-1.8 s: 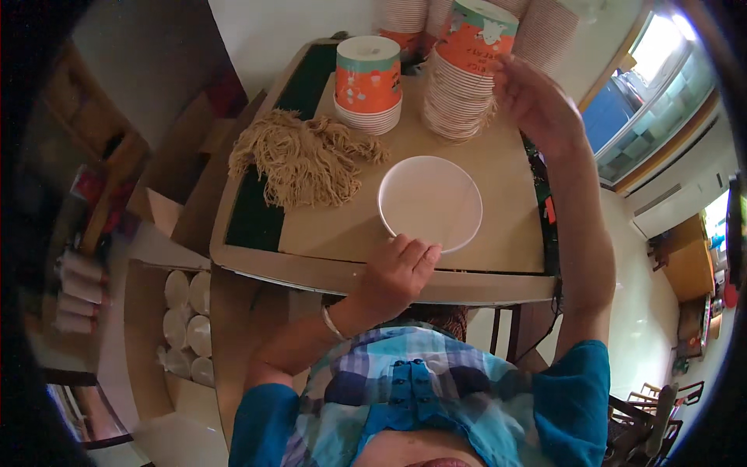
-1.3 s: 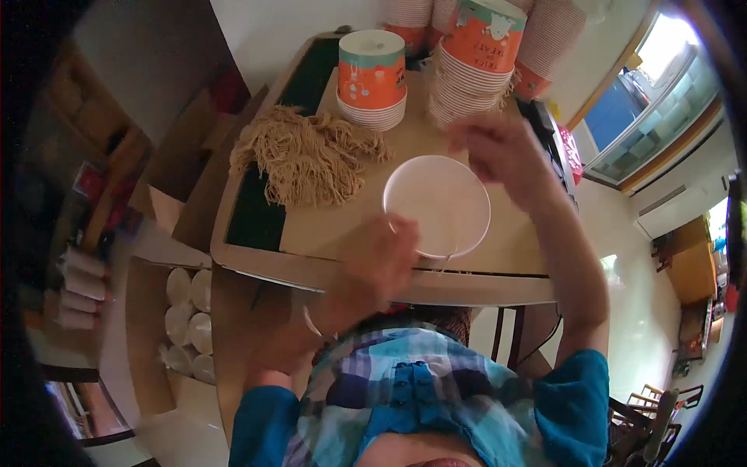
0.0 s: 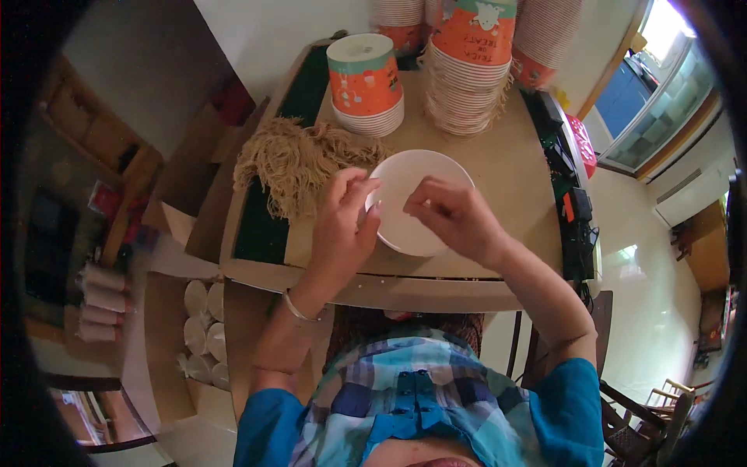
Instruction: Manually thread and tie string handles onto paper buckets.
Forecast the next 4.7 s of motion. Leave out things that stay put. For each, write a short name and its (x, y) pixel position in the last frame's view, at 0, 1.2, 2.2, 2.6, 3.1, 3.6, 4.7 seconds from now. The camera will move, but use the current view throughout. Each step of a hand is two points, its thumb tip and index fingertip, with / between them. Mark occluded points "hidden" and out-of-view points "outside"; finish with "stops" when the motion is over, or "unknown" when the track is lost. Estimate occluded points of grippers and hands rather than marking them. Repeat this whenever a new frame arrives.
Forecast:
orange paper bucket with white interior: (420, 202) (415, 204) (415, 204) (415, 204) (415, 204) (415, 204) (414, 220)
piece of jute string: (409, 210) (381, 177) (361, 182) (391, 191) (383, 195) (379, 192) (434, 173)
left hand: (376, 205)/(376, 178) (373, 174)/(374, 169) (351, 168)/(355, 159) (390, 210)/(396, 193) (382, 191)/(380, 184) (355, 168)/(361, 164) (398, 201)/(404, 193)
right hand: (412, 213)/(412, 213) (402, 182)/(397, 171) (416, 146)/(380, 170) (415, 149)/(378, 172) (391, 197)/(384, 198) (389, 204)/(388, 206) (458, 181)/(455, 180)

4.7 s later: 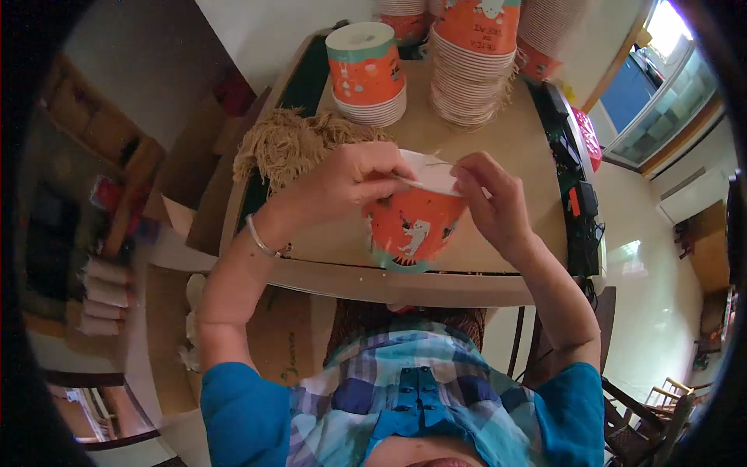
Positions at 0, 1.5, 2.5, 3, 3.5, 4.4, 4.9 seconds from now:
orange paper bucket with white interior: (417, 214) (418, 249) (420, 237) (434, 210) (435, 199) stops
piece of jute string: (438, 165) (447, 154) (442, 161) (439, 172) (432, 205) (413, 195) (400, 200)
left hand: (400, 193)/(406, 185) (416, 214)/(421, 208) (400, 225)/(413, 215) (395, 219)/(403, 209) (384, 220)/(392, 212) (389, 207)/(389, 210) (390, 201)/(388, 200)
right hand: (462, 173)/(460, 172) (455, 166)/(451, 165) (451, 178)/(454, 169) (451, 194)/(453, 187) (446, 207)/(448, 208) (426, 199)/(428, 200) (401, 207)/(396, 185)

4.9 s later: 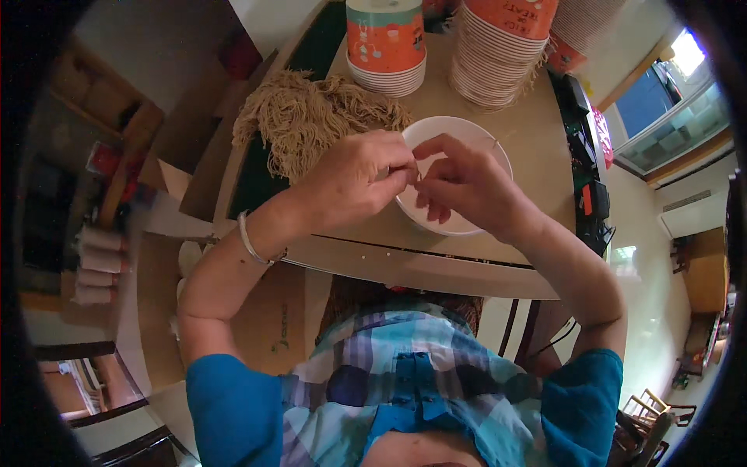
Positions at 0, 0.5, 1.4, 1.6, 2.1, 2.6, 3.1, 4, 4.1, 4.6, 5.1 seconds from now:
orange paper bucket with white interior: (452, 177) (452, 177) (452, 177) (452, 177) (455, 176) (471, 192) (466, 219) (474, 224) (473, 222) (476, 209) (475, 202)
piece of jute string: (419, 179) (429, 157) (418, 174) (421, 175) (433, 191) (461, 198) (502, 209) (510, 234) (510, 229) (515, 215) (512, 209)
left hand: (408, 179)/(406, 177) (402, 175)/(403, 173) (404, 179)/(407, 172) (386, 178)/(396, 169) (396, 189)/(412, 184) (409, 194)/(415, 187) (394, 208)/(401, 205) (396, 212)/(423, 205) (393, 210)/(423, 200) (392, 195)/(429, 179) (393, 195)/(428, 173)
right hand: (419, 186)/(415, 161) (443, 168)/(436, 143) (424, 176)/(426, 176) (428, 180)/(430, 180) (437, 185)/(438, 190) (457, 196)/(455, 202) (430, 241)/(430, 242) (425, 244)/(416, 250) (430, 234)/(422, 234) (432, 207)/(428, 217) (428, 198)/(425, 209)

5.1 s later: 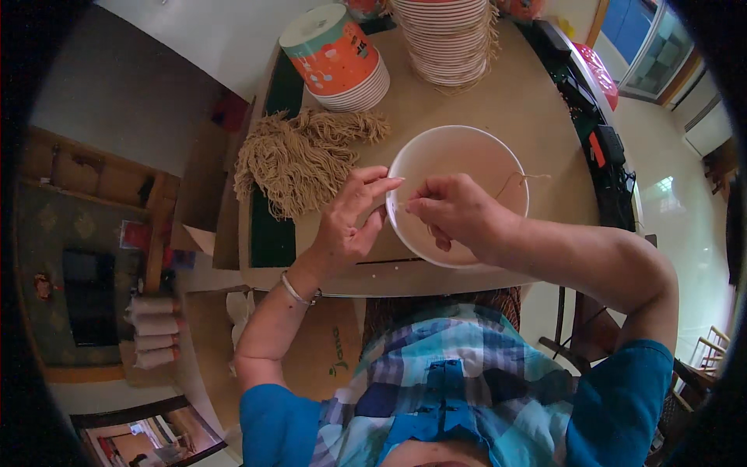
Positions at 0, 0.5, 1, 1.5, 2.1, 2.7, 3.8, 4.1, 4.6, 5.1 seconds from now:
piece of jute string: (502, 189) (499, 184) (499, 184) (498, 184) (498, 185) (499, 183) (497, 173) (493, 172) (494, 172) (499, 170)
right hand: (407, 206)/(410, 217) (406, 203)/(408, 211) (404, 203)/(407, 211) (398, 202)/(403, 210) (395, 201)/(400, 207) (396, 199)/(400, 207) (408, 192)/(409, 198) (408, 197)/(407, 193) (406, 194)/(408, 190) (402, 192)/(405, 185)

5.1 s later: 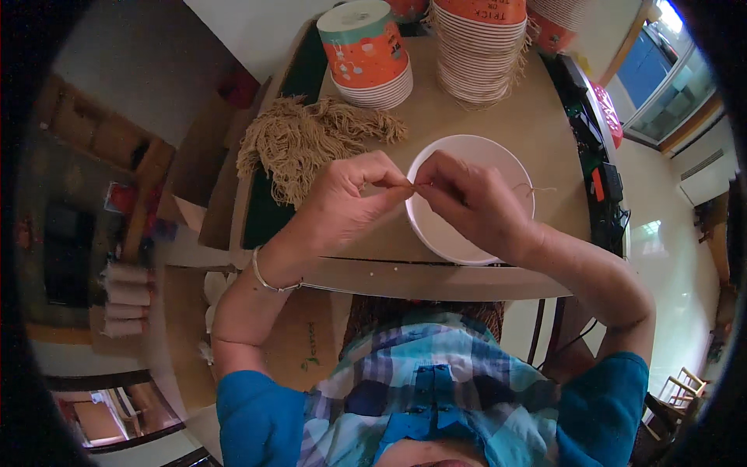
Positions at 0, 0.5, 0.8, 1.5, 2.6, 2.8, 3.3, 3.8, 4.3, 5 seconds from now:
orange paper bucket with white interior: (470, 200) (470, 200) (470, 200) (470, 200) (467, 201) (467, 200) (469, 200) (464, 199) (476, 193) (483, 184)
piece of jute string: (517, 189) (516, 189) (514, 191) (511, 194) (509, 195) (509, 195) (508, 196) (424, 193) (423, 182) (446, 183)
left hand: (408, 194)/(406, 191) (407, 195)/(406, 190) (407, 193)/(409, 185) (383, 200)/(388, 189) (392, 208)/(399, 197) (393, 207)/(399, 197) (397, 206)/(400, 199) (375, 190)/(377, 185) (408, 182)/(410, 172) (446, 179)/(448, 165)
right hand: (423, 194)/(427, 188) (434, 206)/(430, 191) (428, 195)/(427, 188) (428, 204)/(432, 200) (419, 205)/(422, 197) (417, 204)/(422, 197) (413, 201)/(417, 195) (429, 197)/(432, 191) (431, 196)/(434, 194) (459, 224)/(440, 196)

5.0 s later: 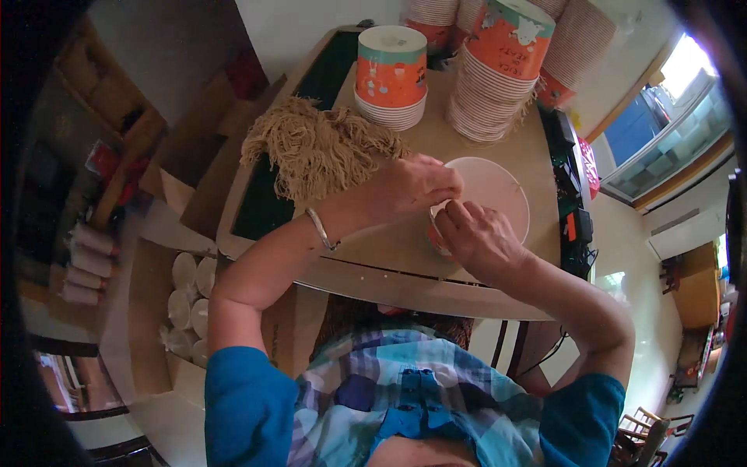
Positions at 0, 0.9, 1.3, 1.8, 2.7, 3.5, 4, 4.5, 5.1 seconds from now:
orange paper bucket with white interior: (476, 210) (477, 214) (478, 213) (474, 217) (473, 226) (465, 210) stops
piece of jute string: (449, 203) (443, 222) (436, 214) (430, 210) (424, 214) (419, 205) stops
left hand: (452, 199)/(455, 188) (436, 220)/(447, 199) (422, 225)/(421, 217) (426, 232)/(418, 220) (414, 231)/(412, 227) (408, 214)/(407, 210) (410, 200)/(412, 194) (412, 199)/(414, 194) (408, 212)/(412, 197)
right hand: (453, 240)/(441, 213) (453, 225)/(451, 239) (449, 206)/(440, 217) (442, 206)/(429, 212) (436, 208)/(421, 218) (427, 204)/(427, 209) (422, 206)/(421, 206) stops

